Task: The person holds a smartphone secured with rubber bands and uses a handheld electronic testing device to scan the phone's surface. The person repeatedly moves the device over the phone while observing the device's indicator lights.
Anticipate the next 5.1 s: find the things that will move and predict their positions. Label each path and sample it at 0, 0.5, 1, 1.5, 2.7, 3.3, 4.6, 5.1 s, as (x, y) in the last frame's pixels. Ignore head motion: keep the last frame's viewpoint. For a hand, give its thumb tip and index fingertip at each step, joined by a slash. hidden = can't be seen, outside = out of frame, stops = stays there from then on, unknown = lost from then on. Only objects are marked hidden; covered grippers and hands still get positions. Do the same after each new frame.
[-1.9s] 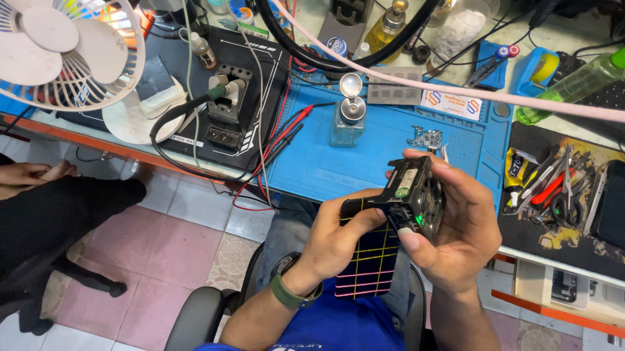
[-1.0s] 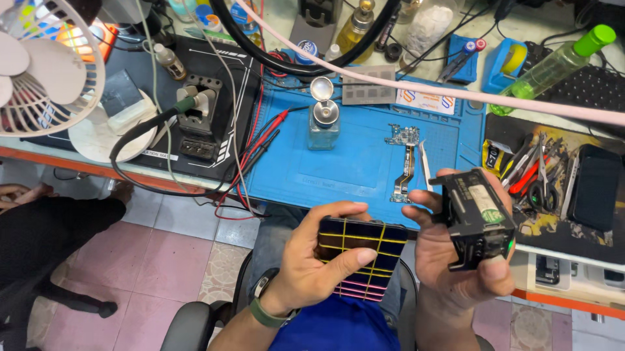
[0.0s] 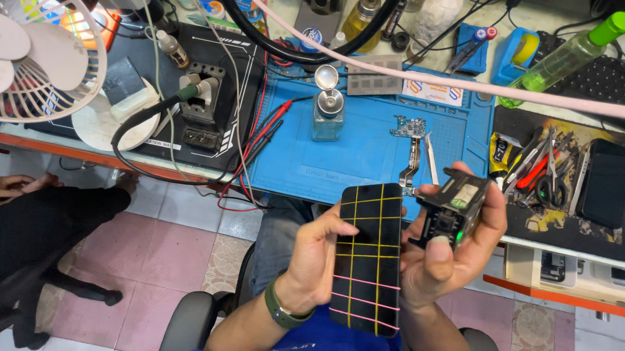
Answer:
smartphone wrapped in rubber bands: (368, 258) (357, 254) (357, 251) (357, 249) (372, 263) (369, 278) (339, 239) (295, 199)
black fan device with green LED: (453, 211) (458, 230) (442, 247) (452, 239) (480, 236) (446, 224) (370, 213) (375, 265)
left hand: (352, 227)/(388, 194) (369, 245)/(374, 196) (371, 244)/(369, 193) (366, 235)/(371, 194) (332, 243)/(390, 201) (329, 258)/(393, 199) (296, 194)/(347, 165) (240, 187)/(271, 141)
right hand: (444, 239)/(488, 187) (475, 270)/(486, 188) (444, 295)/(477, 208) (450, 281)/(487, 205) (485, 274)/(505, 193) (448, 258)/(478, 183) (353, 277)/(394, 161) (357, 319)/(402, 223)

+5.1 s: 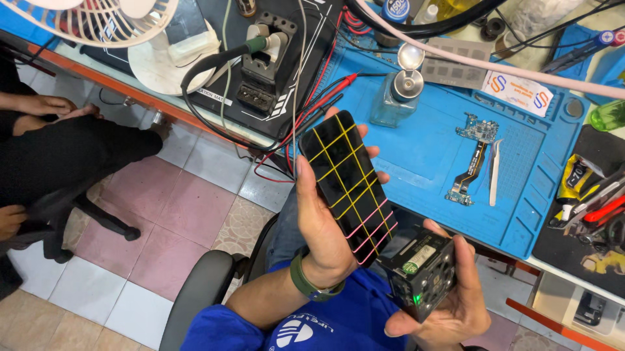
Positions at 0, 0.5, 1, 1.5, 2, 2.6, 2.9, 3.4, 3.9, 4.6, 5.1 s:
smartphone wrapped in rubber bands: (349, 185) (351, 188) (372, 195) (382, 207) (397, 216) (404, 230) (412, 234) (431, 255) (377, 226) (405, 208) (410, 213)
black fan device with green LED: (421, 274) (407, 278) (408, 266) (420, 256) (491, 282) (500, 283) (509, 272) (543, 215) (508, 187) (497, 219) (508, 216)
left hand: (295, 161)/(334, 117) (299, 166)/(337, 117) (322, 184)/(368, 132) (334, 189)/(386, 145) (408, 203)/(411, 168) (426, 220)/(424, 185) (438, 230)/(436, 194) (452, 256)/(451, 217) (362, 184)/(438, 203) (361, 160)/(440, 173) (363, 160)/(448, 174)
right hand: (392, 326)/(460, 236) (382, 330)/(442, 240) (384, 314)/(451, 226) (399, 315)/(463, 212) (485, 333)/(538, 246) (492, 330)/(540, 254) (510, 323)/(548, 242) (561, 252)/(564, 159) (506, 241)/(535, 134) (500, 244)/(539, 168) (501, 257)/(530, 181)

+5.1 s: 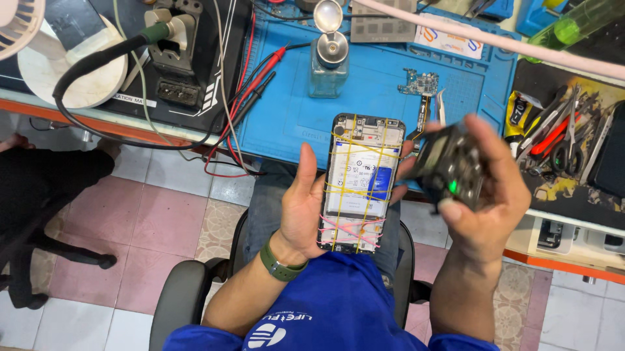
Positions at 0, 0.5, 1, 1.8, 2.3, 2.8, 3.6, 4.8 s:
smartphone wrapped in rubber bands: (359, 182) (354, 179) (382, 219) (365, 202) (343, 146) (370, 76) (345, 125) (362, 16)
black fan device with green LED: (446, 166) (431, 197) (463, 147) (448, 137) (393, 130) (425, 164) (375, 176) (414, 65)
left hand: (300, 139)/(390, 136) (317, 143)/(380, 132) (378, 198)/(393, 171) (345, 157)/(402, 159) (310, 113)/(361, 103) (316, 53)/(366, 29) (293, 100)/(353, 68) (304, 25)/outside
right hand: (443, 208)/(463, 127) (442, 219)/(452, 139) (458, 179)/(497, 103) (448, 166)/(487, 88) (365, 161)/(412, 95) (399, 187)/(453, 125) (352, 217)/(403, 139) (354, 152)/(472, 7)

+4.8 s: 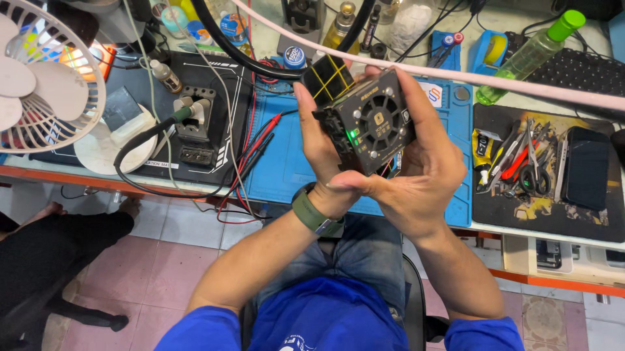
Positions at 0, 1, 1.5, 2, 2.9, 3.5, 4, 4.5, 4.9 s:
smartphone wrapped in rubber bands: (334, 90) (327, 178) (315, 158) (330, 184) (323, 183) (316, 168) (323, 183) (316, 166) (338, 187)
black fan device with green LED: (369, 122) (360, 213) (339, 181) (383, 223) (378, 237) (339, 191) (375, 238) (336, 193) (401, 226)
left hand: (292, 99)/(350, 74) (276, 166)/(326, 126) (282, 169)/(324, 131) (278, 171)/(319, 130) (270, 174)/(312, 134) (278, 177)/(318, 137) (269, 182)/(313, 137) (278, 177)/(324, 139) (294, 168)/(335, 137)
right hand: (334, 187)/(401, 82) (342, 256)/(375, 176) (322, 228)/(360, 145) (364, 264)/(393, 186) (352, 281)/(374, 203) (316, 242)/(354, 162) (350, 281)/(363, 202) (315, 245)/(355, 159) (386, 264)/(403, 185)

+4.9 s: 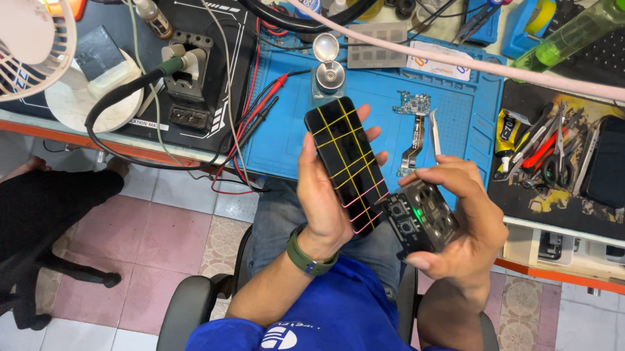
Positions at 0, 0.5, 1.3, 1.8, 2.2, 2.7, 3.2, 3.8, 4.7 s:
smartphone wrapped in rubber bands: (348, 166) (340, 113) (343, 146) (322, 142) (315, 148) (319, 149) (316, 150) (317, 148) (321, 147)
black fan device with green LED: (420, 218) (360, 153) (380, 208) (353, 196) (424, 210) (385, 250) (449, 198) (399, 234) (408, 229)
left hand: (301, 140)/(349, 108) (315, 141)/(366, 126) (299, 143)/(364, 112) (278, 144)/(337, 109) (259, 147)/(310, 104) (263, 145)/(318, 105) (260, 146)/(314, 105) (260, 143)/(311, 102) (266, 141)/(322, 103)
right hand: (401, 260)/(426, 171) (334, 207)/(388, 109) (359, 254)/(391, 165) (326, 241)/(376, 156) (395, 241)/(452, 181) (359, 292)/(405, 214) (421, 230)/(485, 192) (368, 251)/(419, 206) (374, 249)/(430, 202)

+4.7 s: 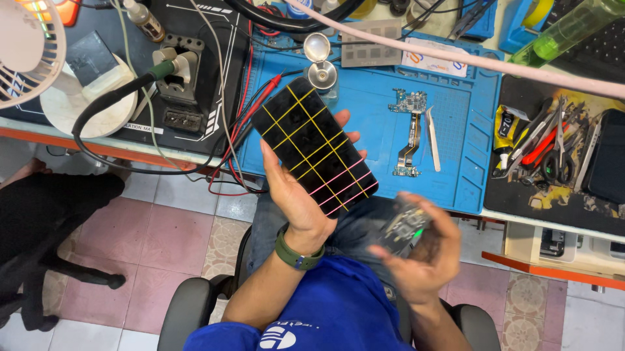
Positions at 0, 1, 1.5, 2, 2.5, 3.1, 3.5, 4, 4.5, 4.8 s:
smartphone wrapped in rubber bands: (314, 148) (359, 170) (357, 176) (360, 164) (371, 183) (370, 178) (367, 179) (370, 167) (377, 177) (375, 176)
black fan device with green LED: (402, 229) (448, 208) (450, 158) (439, 244) (482, 139) (433, 248) (467, 203) (467, 197) (472, 195) (476, 191)
left hand: (258, 143)/(315, 104) (320, 134)/(388, 136) (322, 140)/(384, 141) (316, 130)/(389, 146) (332, 143)/(400, 161) (328, 142)/(399, 151) (334, 159)/(393, 158) (326, 158)/(388, 152) (335, 165)/(396, 165) (329, 161)/(399, 162)
right hand: (369, 250)/(425, 202) (424, 229)/(474, 180) (422, 188)/(474, 118) (420, 277)/(457, 204) (449, 182)/(517, 101) (412, 284)/(446, 206) (444, 239)/(489, 168) (450, 231)/(491, 167) (454, 229)/(492, 167) (456, 225)/(500, 157)

